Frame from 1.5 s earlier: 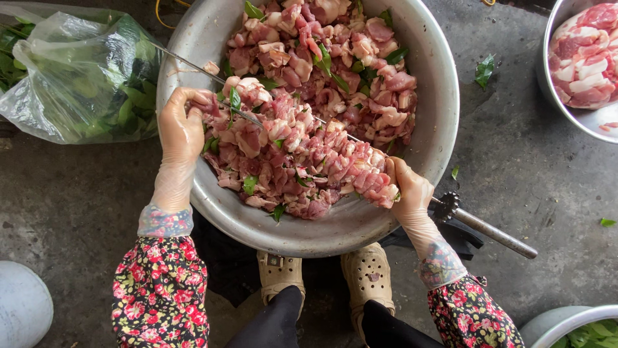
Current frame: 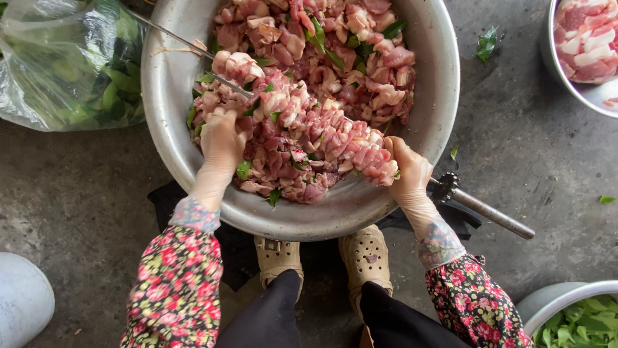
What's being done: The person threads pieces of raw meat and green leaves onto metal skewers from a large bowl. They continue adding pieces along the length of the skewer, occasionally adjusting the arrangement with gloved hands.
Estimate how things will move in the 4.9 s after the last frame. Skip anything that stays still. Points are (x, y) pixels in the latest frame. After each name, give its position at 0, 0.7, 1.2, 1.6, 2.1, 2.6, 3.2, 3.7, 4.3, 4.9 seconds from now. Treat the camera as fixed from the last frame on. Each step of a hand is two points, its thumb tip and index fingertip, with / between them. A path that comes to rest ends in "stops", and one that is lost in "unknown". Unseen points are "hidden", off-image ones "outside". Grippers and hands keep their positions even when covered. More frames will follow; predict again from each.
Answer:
raw meat piece: hidden (201, 63) (220, 77) hidden hidden hidden hidden hidden hidden hidden
raw meat piece: hidden hidden hidden hidden (206, 83) (225, 82) (245, 93) (236, 89) (250, 96) (251, 98)
bright green leaf: (243, 169) (243, 169) (243, 169) (243, 169) (243, 169) (243, 169) (243, 169) (243, 169) (243, 169) (205, 82)
left hand: (241, 129)/(237, 123) (210, 79)/(203, 62) (228, 88)/(230, 76) (238, 139)/(247, 131) (202, 87)/(209, 80) (221, 88)/(225, 72) (228, 101)/(233, 95) (203, 71)/(210, 68) (239, 166)/(253, 156) (202, 79)/(206, 67)

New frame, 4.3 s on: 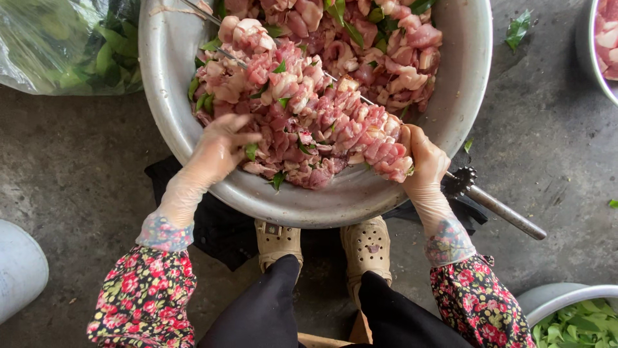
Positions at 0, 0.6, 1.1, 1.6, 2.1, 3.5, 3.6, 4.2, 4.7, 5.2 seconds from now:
bright green leaf: (251, 151) (211, 51) (212, 48) (257, 88) (256, 88) hidden hidden hidden hidden hidden
raw meat piece: hidden hidden hidden hidden (241, 105) (253, 67) stops
long raw meat slice: hidden hidden hidden hidden hidden hidden hidden (210, 64) (188, 42) (176, 25)
left hand: (243, 145)/(257, 135) (207, 47)/(211, 33) (204, 50)/(198, 42) (252, 114)/(259, 109) (239, 100)/(243, 97) (236, 106)/(240, 77) (273, 133)/(274, 136) (212, 70)/(215, 57) (186, 42)/(188, 30) (169, 28)/(167, 19)

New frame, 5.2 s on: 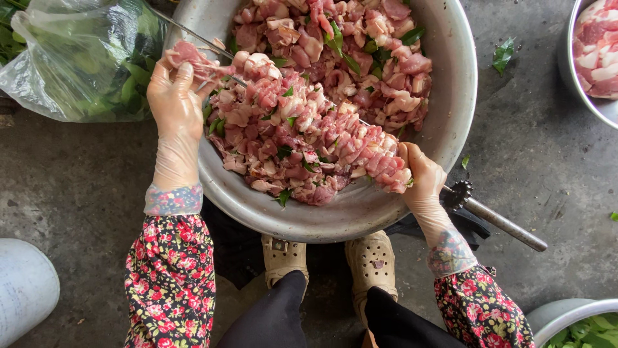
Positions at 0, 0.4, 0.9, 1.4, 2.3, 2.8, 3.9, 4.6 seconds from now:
long raw meat slice: (194, 61) (190, 60) (235, 78) (225, 68) (254, 90) (264, 90) (255, 90) hidden
left hand: (188, 63)/(186, 56) (179, 64)/(181, 53) (230, 81)/(234, 70) (222, 70)/(226, 62) (229, 74)/(242, 77) (248, 91)/(268, 85) (281, 162)/(280, 150) (222, 77)/(221, 60)

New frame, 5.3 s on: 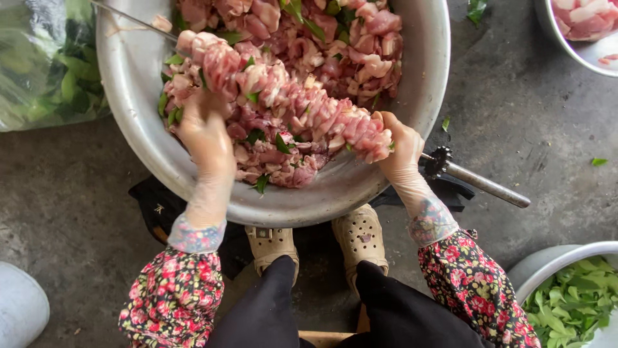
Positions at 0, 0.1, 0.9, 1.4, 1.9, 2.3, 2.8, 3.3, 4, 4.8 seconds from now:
metal skewer loaded with meat: (311, 108) (310, 109) (311, 109) (311, 111) (318, 109) (318, 108) (318, 105) (320, 104) (301, 119) (298, 111)
raw meat piece: hidden hidden hidden hidden (165, 43) (189, 39) (204, 44) hidden hidden hidden
raw meat piece: hidden hidden hidden hidden hidden hidden (192, 89) (178, 33) (188, 44) hidden
left hand: (217, 98)/(215, 86) (256, 119)/(256, 123) (293, 131)/(289, 131) (242, 113)/(244, 112) (157, 42)/(171, 44) (190, 49)/(190, 35) (200, 80)/(202, 74) (179, 44)/(176, 28) (175, 37)/(184, 26) (231, 54)/(246, 64)
right hand: (369, 138)/(377, 117) (370, 126)/(376, 117) (373, 123)/(378, 120) (372, 122)/(375, 118) (374, 136)/(380, 110) (371, 131)/(378, 110) (372, 129)/(378, 110) (374, 126)/(380, 109) (353, 157)/(362, 132) (357, 146)/(364, 131)

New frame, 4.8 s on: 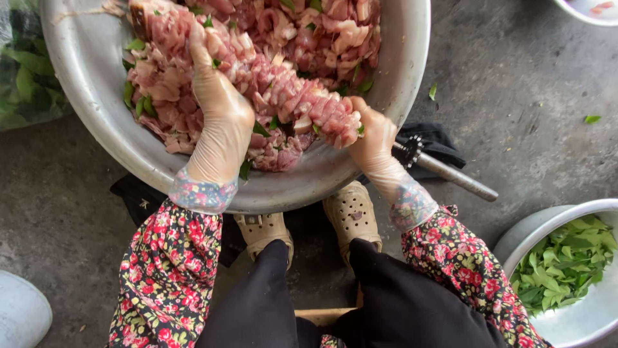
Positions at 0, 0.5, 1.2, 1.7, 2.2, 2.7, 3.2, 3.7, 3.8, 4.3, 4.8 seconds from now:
metal skewer loaded with meat: (275, 87) (287, 79) stops
raw meat piece with leaf: hidden hidden hidden (146, 43) outside outside (159, 2) (160, 1) (160, 0) hidden hidden
raw meat piece: hidden hidden hidden hidden hidden hidden hidden (136, 60) (137, 43) outside outside
left hand: (193, 27)/(213, 39) (249, 119)/(250, 123) (243, 128)/(236, 118) (147, 54)/(147, 45) outside outside (180, 67)/(184, 60) (131, 55)/(139, 45) (114, 34)/(123, 22) (130, 15)/outside outside
right hand: (341, 119)/(347, 102) (348, 110)/(356, 94) (349, 109)/(355, 91) (351, 108)/(358, 84) (353, 110)/(359, 83) (353, 103)/(357, 87) (351, 106)/(356, 85) (353, 100)/(359, 86) (352, 103)/(359, 84) (347, 115)/(358, 85) (351, 104)/(356, 84)

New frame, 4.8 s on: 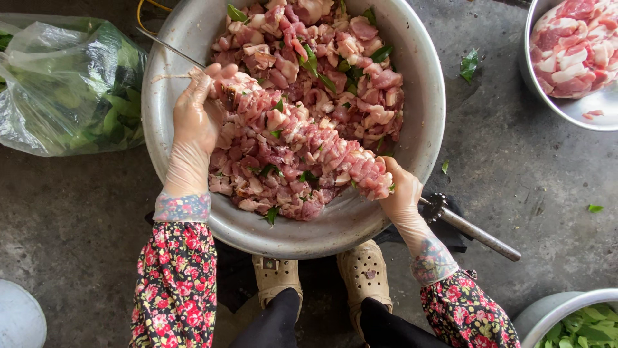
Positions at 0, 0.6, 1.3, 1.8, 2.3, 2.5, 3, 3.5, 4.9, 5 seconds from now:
raw meat piece: (224, 76) (225, 90) (218, 90) hidden hidden hidden hidden hidden hidden hidden
raw meat piece: hidden hidden hidden (241, 166) (218, 134) hidden hidden hidden hidden hidden
left hand: (204, 76)/(218, 68) (209, 91)/(222, 85) (256, 164)/(254, 166) (243, 165)/(246, 157) (218, 148)/(220, 132) (237, 168)/(245, 164) (243, 168)/(249, 166) (223, 147)/(225, 138) (302, 177)/(301, 170) (312, 163)/(304, 156)

